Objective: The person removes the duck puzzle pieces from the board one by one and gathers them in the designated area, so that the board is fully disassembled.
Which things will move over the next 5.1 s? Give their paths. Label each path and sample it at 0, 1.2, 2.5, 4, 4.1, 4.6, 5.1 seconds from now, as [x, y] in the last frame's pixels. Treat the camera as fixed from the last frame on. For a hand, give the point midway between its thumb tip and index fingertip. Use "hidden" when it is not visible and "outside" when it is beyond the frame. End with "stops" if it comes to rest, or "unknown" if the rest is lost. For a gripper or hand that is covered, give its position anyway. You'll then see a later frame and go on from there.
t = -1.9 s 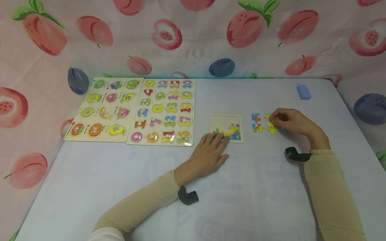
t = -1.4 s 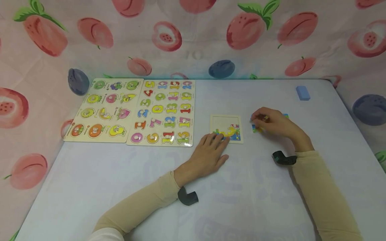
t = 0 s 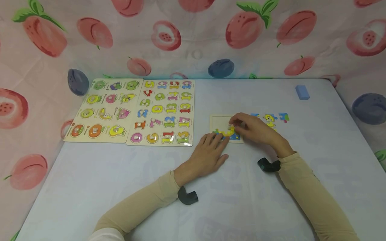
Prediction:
duck puzzle piece with pink and white patches: [232, 127] [258, 121] [282, 127] [286, 128] stops
right hand: [233, 126] [261, 116] [281, 122] [237, 124] [232, 126] [221, 130] [220, 130]

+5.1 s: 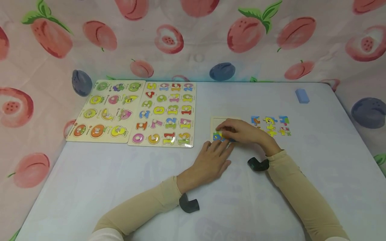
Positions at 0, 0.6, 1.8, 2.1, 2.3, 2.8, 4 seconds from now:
blue and green duck puzzle corner piece: [217, 136] [218, 135] [245, 134] [252, 135] [255, 137] [259, 140] [260, 145]
right hand: [221, 132] [220, 131] [247, 128] [254, 130] [257, 132] [260, 135] [239, 131]

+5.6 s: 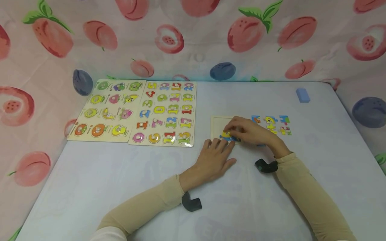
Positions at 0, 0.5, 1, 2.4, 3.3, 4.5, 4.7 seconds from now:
yellow and blue duck puzzle edge piece: [226, 135] [230, 136] [242, 134] [272, 140] stops
right hand: [228, 133] [230, 131] [244, 130] [270, 138] [265, 137] [237, 134] [237, 134]

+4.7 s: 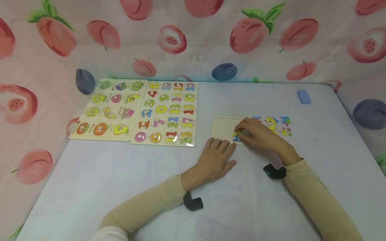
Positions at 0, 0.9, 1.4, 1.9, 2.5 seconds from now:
blue duck puzzle corner piece with yellow tip: [237, 137] [239, 137] [255, 135] [268, 135] hidden
right hand: [239, 135] [241, 131] [255, 129] [268, 127] unknown

